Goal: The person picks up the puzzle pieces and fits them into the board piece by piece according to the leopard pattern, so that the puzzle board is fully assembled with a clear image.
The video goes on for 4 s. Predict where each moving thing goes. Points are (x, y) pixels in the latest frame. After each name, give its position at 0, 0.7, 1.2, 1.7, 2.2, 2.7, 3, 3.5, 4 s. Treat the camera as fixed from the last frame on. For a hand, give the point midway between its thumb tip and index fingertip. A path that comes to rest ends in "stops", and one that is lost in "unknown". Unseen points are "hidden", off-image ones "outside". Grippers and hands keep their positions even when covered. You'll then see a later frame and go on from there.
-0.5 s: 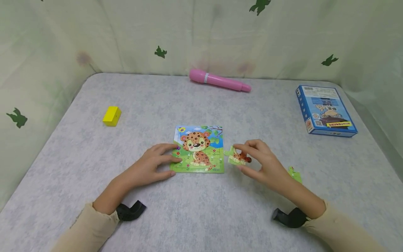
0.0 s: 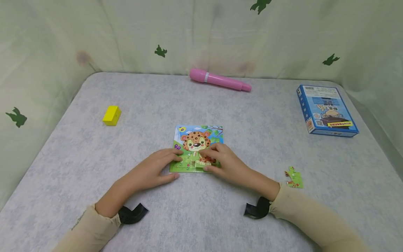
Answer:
green puzzle piece with leopard tail: (294, 178) (294, 178) (294, 178) (294, 178) (294, 178) (295, 178) (295, 178) (269, 166) hidden
right hand: (196, 161) (189, 163) (203, 155) (259, 160) (283, 171) (287, 176) (287, 177) (261, 164) unknown

